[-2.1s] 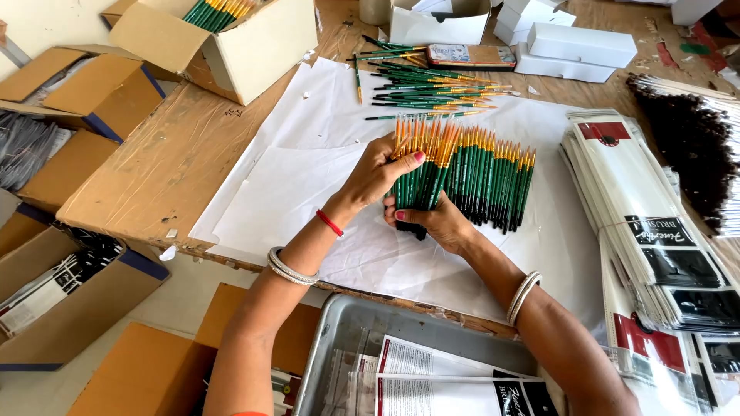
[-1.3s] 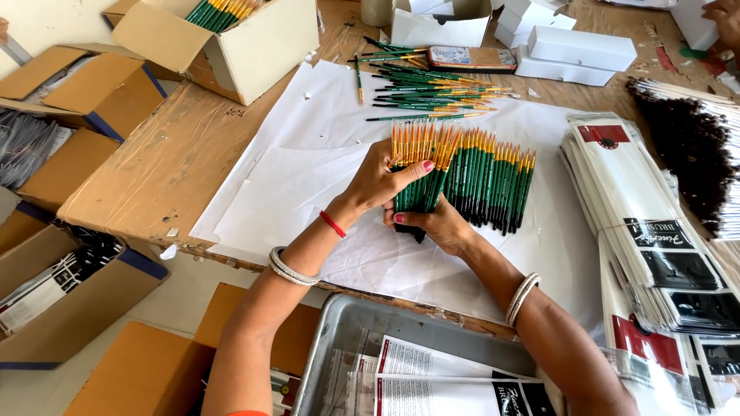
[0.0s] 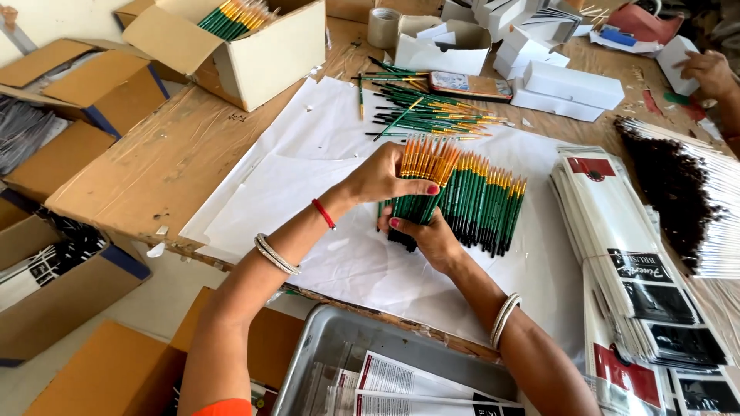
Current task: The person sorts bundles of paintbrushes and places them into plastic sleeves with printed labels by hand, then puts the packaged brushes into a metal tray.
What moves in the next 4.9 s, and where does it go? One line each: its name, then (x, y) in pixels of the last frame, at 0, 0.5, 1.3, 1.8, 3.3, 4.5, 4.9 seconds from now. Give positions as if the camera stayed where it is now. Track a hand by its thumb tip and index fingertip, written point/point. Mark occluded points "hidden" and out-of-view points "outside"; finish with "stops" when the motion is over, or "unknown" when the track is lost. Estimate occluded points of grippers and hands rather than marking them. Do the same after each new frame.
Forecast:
bundle of green paintbrushes: (419, 191) (418, 191) (417, 192) (414, 194) (393, 203) (435, 199) (418, 193)
left hand: (434, 192)/(436, 177) (431, 185)/(435, 170) (429, 195)/(429, 186) (426, 189)/(430, 180) (297, 86)/(296, 61) (417, 159)/(449, 173) (438, 193)/(441, 184)
right hand: (391, 224)/(386, 213) (393, 224)/(389, 209) (391, 224)/(384, 216) (391, 223)/(383, 211) (379, 234)/(371, 228) (409, 210)/(402, 217) (396, 224)/(389, 216)

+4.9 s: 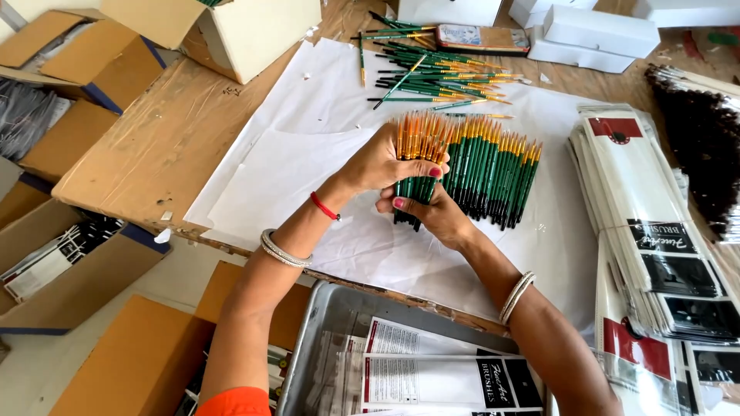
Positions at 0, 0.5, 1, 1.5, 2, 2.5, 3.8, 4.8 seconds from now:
bundle of green paintbrushes: (417, 168) (419, 167) (417, 168) (422, 169) (424, 171) (373, 220) (424, 169) (424, 170)
left hand: (438, 168)/(442, 157) (441, 164)/(453, 151) (442, 168)/(447, 152) (442, 168)/(450, 157) (433, 162)/(437, 151) (323, 35)/(333, 33) (443, 177)/(453, 162) (441, 174)/(455, 150)
right hand: (396, 201)/(388, 192) (398, 204)/(389, 193) (395, 206)/(391, 195) (396, 204)/(386, 193) (397, 204)/(392, 192) (398, 229)/(373, 215) (402, 215)/(390, 206) (398, 213)/(390, 202)

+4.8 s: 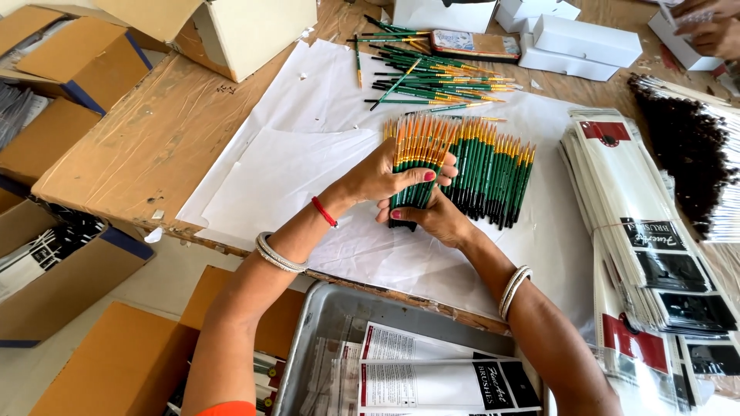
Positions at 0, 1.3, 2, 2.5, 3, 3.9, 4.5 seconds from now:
bundle of green paintbrushes: (417, 171) (415, 163) (363, 138) (248, 126) (249, 143) stops
bundle of green paintbrushes: hidden hidden (429, 163) (417, 166) (416, 171) (550, 137) (433, 163)
left hand: (434, 175)/(447, 152) (424, 141)/(423, 134) (382, 109)/(395, 117) (282, 128)/(254, 126) (414, 155)/(420, 130) (409, 110)/(411, 106) (452, 143)/(462, 130)
right hand: (391, 215)/(383, 204) (396, 202)/(386, 185) (394, 199)/(383, 181) (381, 202)/(368, 192) (382, 202)/(368, 197) (542, 155)/(542, 171) (414, 174)/(405, 182)

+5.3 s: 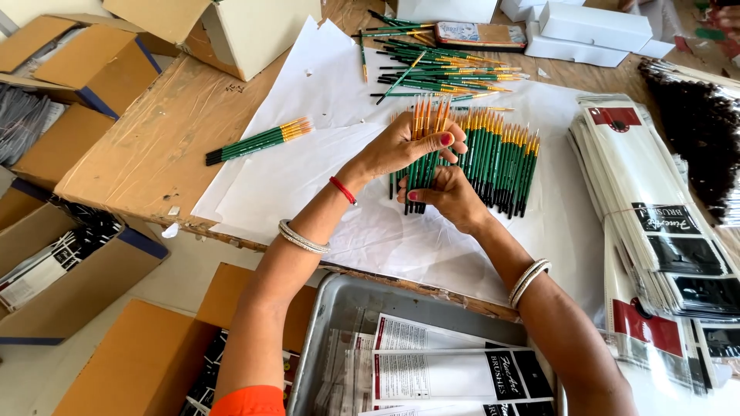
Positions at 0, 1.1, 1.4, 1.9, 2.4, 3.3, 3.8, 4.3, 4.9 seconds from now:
bundle of green paintbrushes: (424, 156) (541, 42) (576, 47) (531, 160) (415, 166) (417, 159) (415, 158) (417, 157) (364, 131)
single green paintbrush: hidden (493, 60) (506, 71) (527, 89) stops
left hand: (452, 137)/(457, 141) (358, 66)/(369, 50) (360, 70)/(374, 59) (372, 79)/(391, 80) (353, 62)/(379, 62) (438, 142)/(451, 146) (436, 142)/(454, 144) (439, 144)/(449, 147) (362, 142)/(351, 147)
right hand: (409, 197)/(402, 186) (504, 74)/(506, 63) (546, 68)/(544, 58) (523, 163)/(541, 169) (400, 189)/(394, 184) (401, 200)/(391, 193) (400, 199)/(391, 191) (401, 199)/(390, 188) (400, 189)/(394, 177)

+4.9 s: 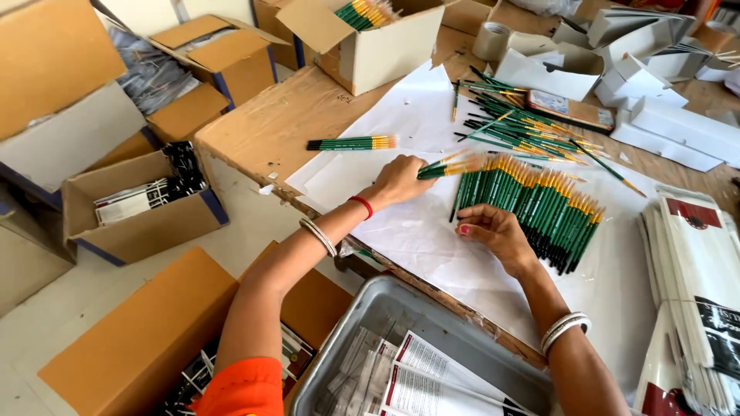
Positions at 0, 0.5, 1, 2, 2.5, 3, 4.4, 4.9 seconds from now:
bundle of green paintbrushes: (442, 169) (397, 169) (403, 170) (397, 162) stops
bundle of green paintbrushes: hidden hidden (580, 240) (543, 251) (536, 245) (540, 242) (541, 251) (476, 293)
left hand: (437, 178)/(425, 180) (414, 177)/(396, 161) (420, 178)/(404, 166) (555, 287)/(565, 268) (534, 290)/(551, 283) (497, 225)/(491, 234) (548, 256)/(544, 245) (513, 184)/(521, 185)
right hand: (463, 227)/(459, 215) (589, 195)/(587, 190) (575, 221)/(604, 232) (501, 277)/(499, 269) (499, 281)/(497, 274) (499, 279)/(493, 265) (499, 285)/(496, 273) (487, 306)/(482, 283)

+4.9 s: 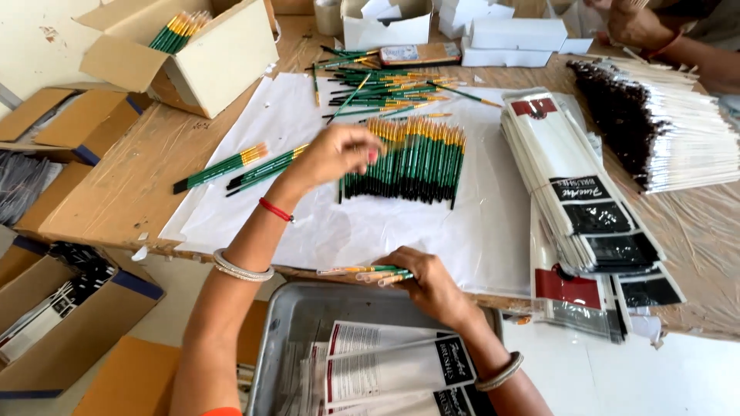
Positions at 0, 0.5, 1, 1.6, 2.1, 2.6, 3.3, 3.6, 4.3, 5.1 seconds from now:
bundle of green paintbrushes: (376, 275) (426, 216) (425, 214) (425, 213) (432, 214) (409, 247) (425, 218) (421, 216) (383, 202) (332, 230)
single green paintbrush: hidden hidden hidden hidden (369, 167) (395, 107) hidden hidden hidden hidden
single green paintbrush: hidden hidden hidden hidden hidden hidden hidden (446, 211) (414, 216) (440, 197)
left hand: (373, 155)/(382, 153) (404, 92)/(413, 89) (435, 215)/(432, 210) (407, 192)/(425, 199) (380, 169)/(396, 163) (385, 130)/(404, 121) (442, 214)/(444, 202) (435, 209)/(446, 202) (388, 195)/(398, 208) (329, 233)/(310, 228)
right hand: (390, 283)/(378, 263) (403, 254)/(393, 251) (404, 250)/(396, 243) (407, 246)/(396, 234) (407, 247)/(397, 234) (394, 270)/(383, 265) (398, 253)/(390, 248) (398, 251)/(392, 245) (400, 254)/(395, 245) (430, 230)/(420, 229)

